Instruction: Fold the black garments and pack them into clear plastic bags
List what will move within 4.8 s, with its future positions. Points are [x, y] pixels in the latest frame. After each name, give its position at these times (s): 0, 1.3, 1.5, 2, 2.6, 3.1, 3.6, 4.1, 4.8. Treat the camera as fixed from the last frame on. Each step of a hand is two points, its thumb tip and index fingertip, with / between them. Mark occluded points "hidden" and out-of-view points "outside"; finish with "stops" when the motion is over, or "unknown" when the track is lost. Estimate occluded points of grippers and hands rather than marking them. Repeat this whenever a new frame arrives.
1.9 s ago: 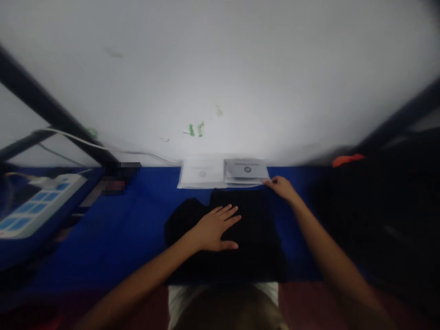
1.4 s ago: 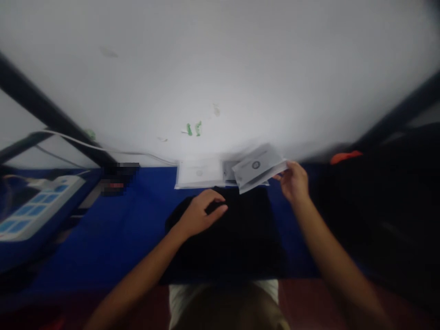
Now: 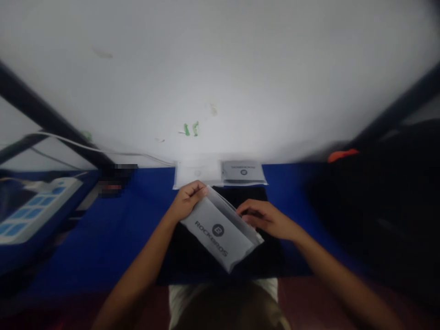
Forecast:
clear ROCKBROS plastic bag: [219, 230] [199, 173] [196, 171] [199, 174] stops
black fabric garment: hidden [235, 218] [236, 218] [240, 226] [226, 220] [219, 229] [240, 231] [237, 221] [239, 230]
left hand: [208, 189]/[204, 196] [175, 167]/[174, 172] [173, 163]/[172, 164] [246, 239]/[243, 211] [201, 204]/[200, 198] [167, 227]/[170, 216] [212, 210]/[214, 209] [214, 207]/[209, 202] [206, 234]/[208, 233]
right hand: [244, 218]/[236, 213] [244, 213]/[238, 208] [246, 215]/[240, 209] [244, 215]/[239, 206] [252, 229]/[245, 215] [263, 220]/[258, 210] [269, 220]/[264, 218] [259, 196]/[256, 191] [275, 257]/[254, 208]

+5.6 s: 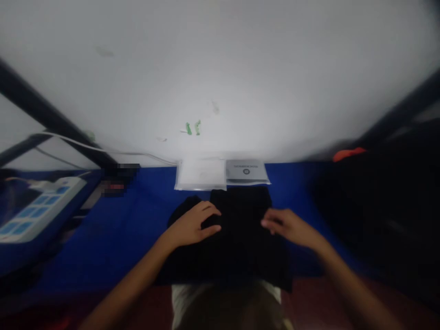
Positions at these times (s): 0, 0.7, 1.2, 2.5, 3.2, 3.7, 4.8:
clear ROCKBROS plastic bag: [247, 171] [246, 170] [272, 162] [212, 221] [225, 233] [227, 224] [208, 166]
black fabric garment: [242, 231] [249, 244] [249, 244] [249, 244] [249, 244] [249, 244] hidden
left hand: [218, 228]/[222, 216] [223, 224]/[222, 200] [213, 203]/[212, 189] [190, 181]/[191, 192] [207, 190]/[204, 203] [198, 189]/[196, 189] [190, 172]/[189, 177]
right hand: [264, 220]/[268, 226] [265, 177]/[269, 179] [303, 158]/[305, 163] [253, 209]/[258, 212] [242, 210]/[236, 205] [240, 223]/[234, 218] [269, 222]/[258, 215]

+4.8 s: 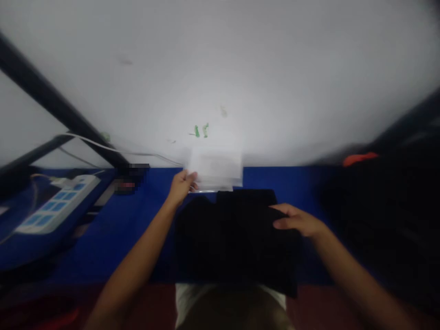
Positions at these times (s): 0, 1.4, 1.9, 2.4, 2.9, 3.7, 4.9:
clear ROCKBROS plastic bag: [214, 168] [207, 175] stops
black fabric garment: [265, 225] [260, 223] [264, 230] [223, 221] [227, 230] [243, 233] [239, 239]
left hand: [197, 174]/[195, 179] [247, 229]/[253, 205] [279, 248]/[267, 238] [180, 218]/[187, 207] [184, 217]/[178, 214] [221, 205]/[215, 202] [230, 235]/[234, 211]
right hand: [274, 225]/[264, 218] [270, 215]/[264, 208] [269, 210]/[267, 210] [269, 229]/[263, 218] [273, 225]/[269, 213] [270, 200]/[269, 195] [236, 222]/[237, 197]

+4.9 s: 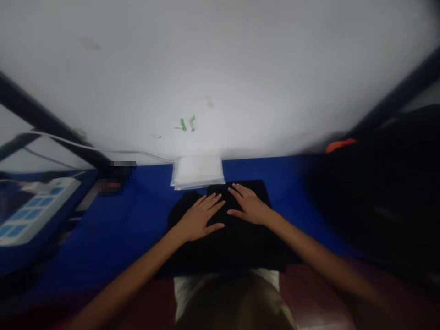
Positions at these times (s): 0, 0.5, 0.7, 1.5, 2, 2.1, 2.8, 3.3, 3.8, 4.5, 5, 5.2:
black fabric garment: [232, 229] [233, 227] [232, 226] [231, 224] [232, 224] [231, 223] [230, 223] [230, 224] [232, 233] [230, 243] [227, 234] [227, 226]
left hand: [223, 227]/[227, 203] [226, 203]/[224, 197] [226, 195]/[224, 194] [223, 198]/[222, 196] [223, 198]/[222, 196] [223, 198]/[222, 196] [223, 199]/[222, 196] [223, 198]/[222, 196] [215, 240]/[218, 243] [183, 260]/[192, 255] [179, 223]/[180, 208] [183, 215]/[188, 202]
right hand: [229, 213]/[229, 189] [234, 193]/[233, 185] [237, 180]/[242, 188] [234, 182]/[244, 189] [235, 182]/[244, 189] [235, 182]/[244, 189] [234, 186]/[243, 192] [234, 188]/[240, 194] [249, 230]/[242, 216] [276, 259]/[273, 251] [271, 213]/[272, 215] [262, 202]/[264, 201]

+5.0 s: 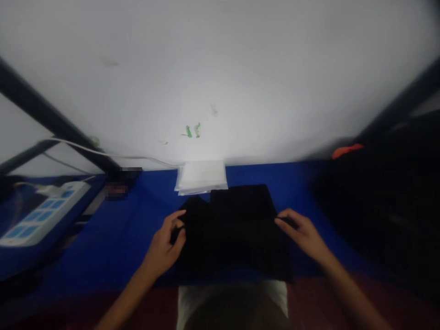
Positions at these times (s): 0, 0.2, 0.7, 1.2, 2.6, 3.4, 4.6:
black fabric garment: [230, 241] [231, 233] [238, 213] [242, 221] [250, 218] [234, 194] [236, 189]
left hand: [182, 228]/[184, 212] [186, 220]/[191, 207] [216, 195]/[217, 188] [210, 227]/[216, 224] [231, 220]/[226, 214] [225, 185]/[220, 170] [206, 188]/[208, 174]
right hand: [277, 221]/[278, 223] [267, 208]/[269, 208] [261, 189]/[259, 184] [282, 219]/[274, 218] [273, 211]/[271, 208] [246, 209]/[238, 201] [244, 203]/[239, 190]

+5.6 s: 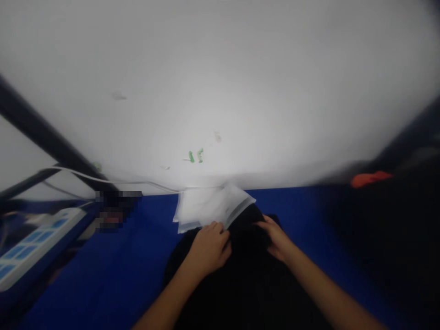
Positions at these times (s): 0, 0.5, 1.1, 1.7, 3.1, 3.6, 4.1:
clear ROCKBROS plastic bag: [226, 207] [229, 213] [232, 216] [235, 212] [235, 232] [236, 240] [243, 245]
black fabric garment: [246, 223] [245, 224] [246, 223] [247, 221] [239, 233] [238, 241] [244, 246]
left hand: [227, 242]/[226, 244] [234, 255]/[234, 252] [235, 253]/[236, 258] [235, 249]/[237, 247] [256, 268]/[249, 273] [220, 215]/[222, 219] [226, 221]/[230, 225]
right hand: [251, 224]/[249, 215] [248, 236]/[248, 204] [242, 232]/[254, 204] [246, 234]/[255, 203] [238, 234]/[247, 209] [245, 233]/[245, 210] unknown

